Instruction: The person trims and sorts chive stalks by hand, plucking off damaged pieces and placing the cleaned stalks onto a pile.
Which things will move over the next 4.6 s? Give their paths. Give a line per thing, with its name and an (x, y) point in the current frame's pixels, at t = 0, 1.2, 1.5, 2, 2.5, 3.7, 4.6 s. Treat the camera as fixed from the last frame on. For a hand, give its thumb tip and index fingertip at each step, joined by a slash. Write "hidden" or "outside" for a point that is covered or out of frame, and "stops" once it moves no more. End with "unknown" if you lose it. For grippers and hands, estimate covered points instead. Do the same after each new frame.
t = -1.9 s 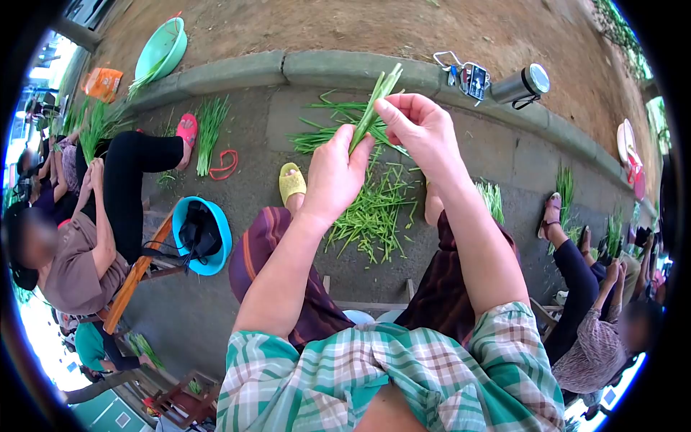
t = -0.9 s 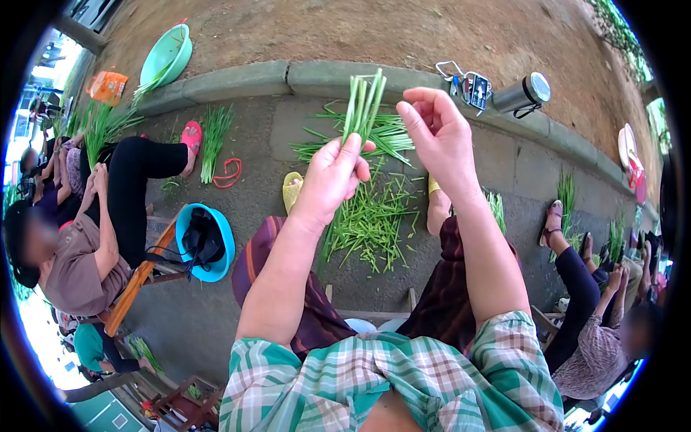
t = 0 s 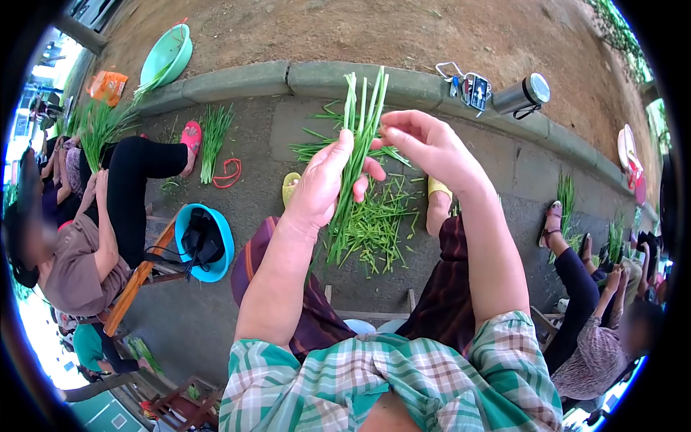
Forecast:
bunch of green chives: (355, 153) (343, 143) (339, 138) (339, 134) (343, 139) (346, 153) (429, 123)
left hand: (345, 129)/(378, 143) (345, 157)/(344, 123) (338, 148)/(340, 120) (343, 140)/(340, 119) (351, 138)/(360, 133) (345, 134)/(362, 134) (356, 143)/(366, 133)
right hand: (390, 129)/(388, 123) (365, 131)/(364, 140) (394, 116)/(391, 123) (412, 109)/(409, 122) (402, 105)/(415, 95) (395, 141)/(391, 120) (516, 88)/(492, 72)

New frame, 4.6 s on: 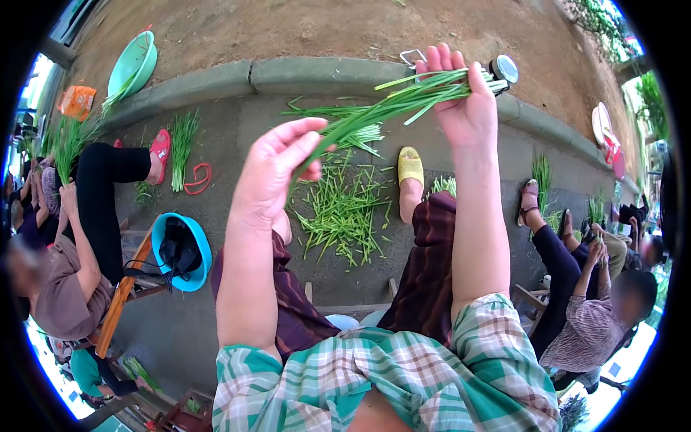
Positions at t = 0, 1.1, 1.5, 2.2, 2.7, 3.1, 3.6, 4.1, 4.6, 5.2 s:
bunch of green chives: (389, 108) (497, 137) (520, 217) (469, 216) hidden hidden hidden hidden hidden hidden
left hand: (314, 135)/(324, 123) (316, 126)/(322, 121) (350, 159)/(351, 154) (385, 190)/(387, 178) (401, 232)/(402, 207) (369, 223)/(371, 195) (345, 215)/(347, 184) (351, 213)/(352, 181) (348, 220)/(350, 189) (350, 214)/(350, 184)
right hand: (479, 67)/(453, 53) (551, 110)/(538, 107) (507, 187)/(511, 189) (468, 198)/(478, 197) (404, 128)/(406, 126) (361, 152)/(366, 144) (366, 115)/(366, 107) (362, 122)/(364, 109) (362, 115)/(364, 108) (364, 121)/(364, 112)

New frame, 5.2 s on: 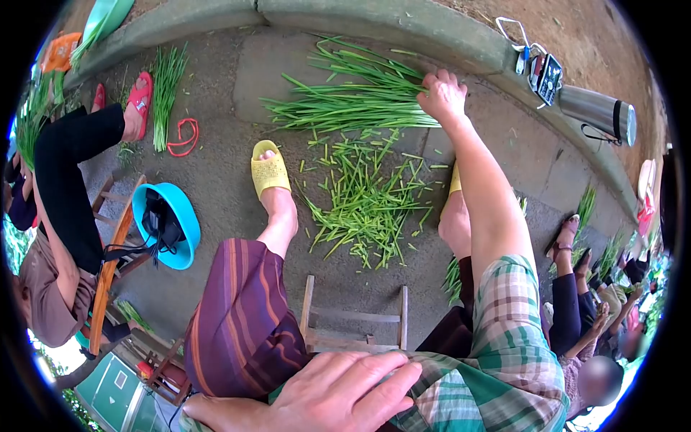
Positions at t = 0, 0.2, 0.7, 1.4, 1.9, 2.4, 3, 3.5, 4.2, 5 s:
bunch of green chives: (378, 73) (380, 73) (378, 74) (389, 81) (391, 117) hidden (74, 284) (384, 288) (488, 357) (424, 420)
left hand: (406, 406)/(425, 371) (407, 406)/(431, 368) (410, 397)/(430, 359) (410, 403)/(412, 381) (420, 390)/(423, 364) outside unknown
right hand: (427, 96)/(430, 83) (424, 92)/(428, 80) (424, 91)/(426, 77) (413, 108)/(420, 109) (393, 139)/(377, 143) outside (529, 369)/(353, 310) (540, 302)/(467, 267) unknown

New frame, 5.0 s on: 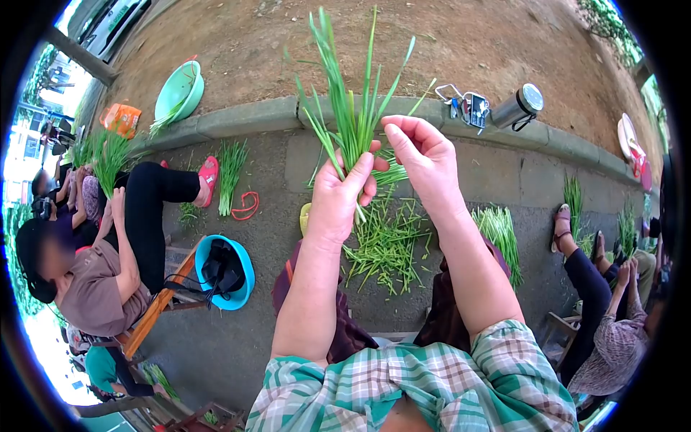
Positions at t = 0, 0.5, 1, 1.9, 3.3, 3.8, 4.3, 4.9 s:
bunch of green chives: (354, 135) (356, 134) (355, 138) (358, 140) (389, 154) (407, 149) (385, 153) (356, 150)
left hand: (366, 153)/(375, 145) (373, 159)/(378, 148) (372, 165)/(378, 156) (368, 164)/(379, 157) (395, 187)/(399, 191) (402, 191)/(404, 196) (400, 184)/(401, 180) (370, 160)/(386, 161)
right hand: (391, 131)/(387, 124) (386, 134)/(384, 117) (383, 135)/(385, 133) (386, 130)/(391, 128) (395, 126)/(362, 129) (412, 115)/(391, 122) (369, 158)/(348, 170) (426, 110)/(410, 113)

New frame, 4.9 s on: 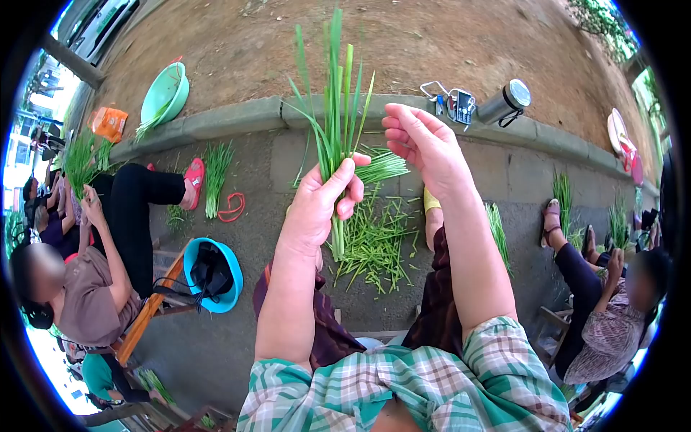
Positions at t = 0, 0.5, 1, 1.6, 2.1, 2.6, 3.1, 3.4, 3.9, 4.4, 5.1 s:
bunch of green chives: (335, 151) (340, 151) (313, 148) (341, 160) (359, 164) (338, 156) (334, 155) (331, 154) (320, 151) (330, 151) (356, 164)
left hand: (349, 161)/(365, 161) (355, 170)/(368, 171) (327, 157)/(340, 162) (355, 171)/(367, 182) (370, 185)/(380, 193) (349, 162)/(371, 168) (344, 157)/(367, 163) (344, 161)/(355, 165) (336, 160)/(346, 171) (346, 162)/(357, 175) (368, 181)/(369, 190)
right hand: (406, 108)/(390, 112) (406, 111)/(402, 113) (403, 138)/(406, 134) (410, 114)/(399, 115) (403, 121)/(402, 127) (404, 115)/(403, 117) (406, 122)/(404, 120) (412, 119)/(408, 118) (427, 125)/(427, 123) (430, 115)/(430, 114) (408, 122)/(404, 116)

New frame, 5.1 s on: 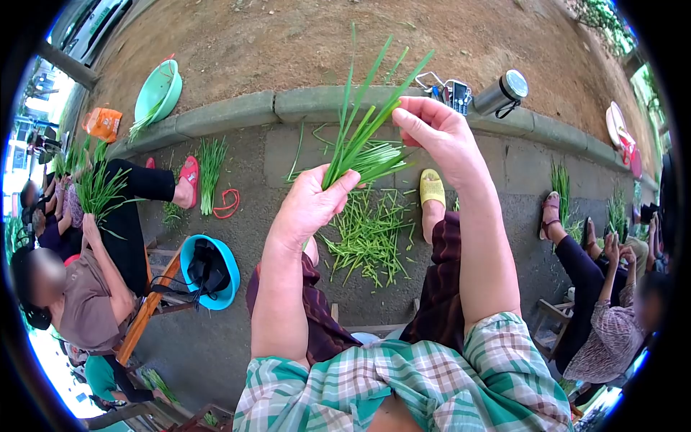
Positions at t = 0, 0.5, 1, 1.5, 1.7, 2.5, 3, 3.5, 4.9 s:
bunch of green chives: (345, 157) (334, 154) (345, 156) (333, 153) (326, 147) (357, 152) (349, 148) (337, 148) (342, 143)
left hand: (358, 174)/(360, 183) (349, 168)/(354, 180) (360, 169)/(364, 180) (334, 170)/(324, 169) (319, 162)/(310, 157) (324, 172)/(322, 155) (317, 169)/(311, 157) (314, 173)/(311, 152) (337, 173)/(333, 182)
right hand: (398, 112)/(394, 106) (398, 118)/(399, 117) (398, 108)/(396, 111) (441, 93)/(434, 93) (426, 102)/(415, 101) (475, 86)/(461, 77) (474, 85)/(465, 77) (466, 87)/(465, 88) (450, 88)/(442, 82)

